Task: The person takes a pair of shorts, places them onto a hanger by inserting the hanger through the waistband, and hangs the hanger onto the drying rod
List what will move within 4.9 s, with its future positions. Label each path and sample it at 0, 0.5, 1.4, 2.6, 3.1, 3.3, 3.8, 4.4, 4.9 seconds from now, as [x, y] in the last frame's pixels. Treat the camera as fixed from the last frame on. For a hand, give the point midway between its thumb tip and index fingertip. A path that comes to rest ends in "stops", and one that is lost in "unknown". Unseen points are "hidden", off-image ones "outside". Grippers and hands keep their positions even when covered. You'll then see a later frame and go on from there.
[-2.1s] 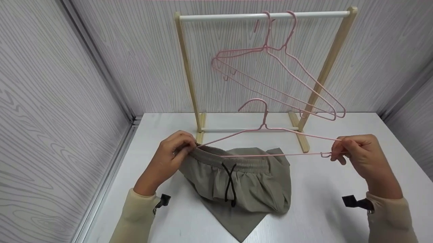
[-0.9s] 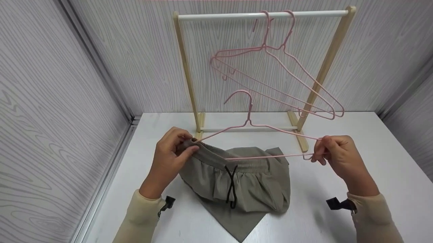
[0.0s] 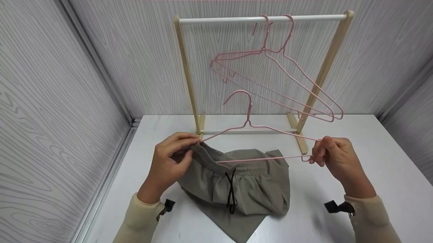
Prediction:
olive gray drawstring shorts: [235, 190] [235, 190] [229, 191] [223, 192] [223, 192] [222, 191] stops
pink wire hanger: [248, 124] [242, 128] [231, 133] [231, 146] [232, 148] [231, 150] [227, 145] [216, 135] [214, 132]
left hand: [194, 141] [196, 141] [197, 142] [197, 146] [198, 148] [198, 148] [193, 146] [185, 141] [184, 139]
right hand: [318, 144] [311, 147] [299, 154] [298, 141] [263, 159] [252, 165] [250, 179] [261, 183] [268, 182]

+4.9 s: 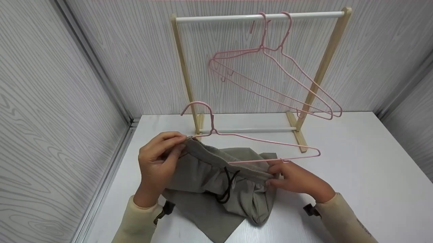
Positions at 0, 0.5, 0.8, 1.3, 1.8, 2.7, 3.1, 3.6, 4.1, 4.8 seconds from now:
olive gray drawstring shorts: [221, 188] [221, 186] [222, 185] [225, 184] [229, 180] [233, 179] [234, 180] [234, 181] [234, 183] [231, 188]
pink wire hanger: [213, 132] [211, 129] [209, 128] [207, 126] [206, 125] [211, 129] [214, 131] [215, 131] [217, 132] [223, 135]
left hand: [183, 139] [181, 137] [180, 136] [179, 135] [180, 135] [183, 137] [186, 138] [186, 139] [188, 140] [193, 141]
right hand: [267, 180] [273, 174] [279, 170] [289, 164] [299, 151] [312, 144] [308, 143] [305, 143] [301, 143] [292, 143]

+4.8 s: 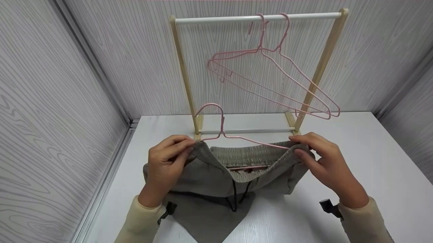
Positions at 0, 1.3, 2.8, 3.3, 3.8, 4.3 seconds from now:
olive gray drawstring shorts: [230, 188] [229, 196] [240, 197] [244, 197] [246, 194] [247, 192]
pink wire hanger: [222, 134] [241, 140] [256, 140] [262, 133] [268, 125] [271, 123]
left hand: [192, 141] [209, 146] [222, 145] [220, 139] [210, 136] [198, 136]
right hand: [291, 143] [278, 148] [271, 146] [278, 139] [284, 133] [288, 131]

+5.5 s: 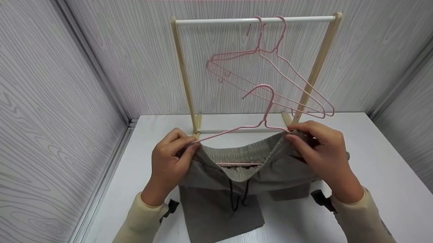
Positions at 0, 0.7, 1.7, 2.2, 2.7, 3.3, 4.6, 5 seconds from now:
olive gray drawstring shorts: [244, 186] [243, 181] [244, 180] [244, 180] [243, 180] [242, 180] [243, 178] [246, 171]
pink wire hanger: [264, 123] [252, 119] [251, 121] [249, 123] [245, 122] [246, 122] [253, 116] [258, 102]
left hand: [198, 139] [187, 137] [189, 138] [191, 138] [186, 137] [186, 137] [184, 134] [182, 137]
right hand: [285, 130] [297, 131] [303, 138] [303, 138] [306, 140] [299, 142] [305, 140] [313, 130]

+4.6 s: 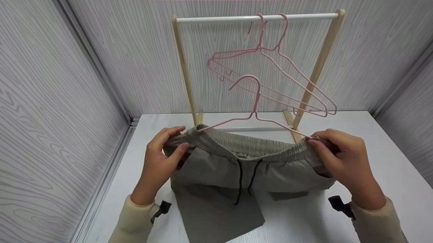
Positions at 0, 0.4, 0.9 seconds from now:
olive gray drawstring shorts: [245, 177] [248, 170] [254, 164]
pink wire hanger: [254, 115] [260, 100] [274, 84]
right hand: [307, 139] [315, 129] [331, 116]

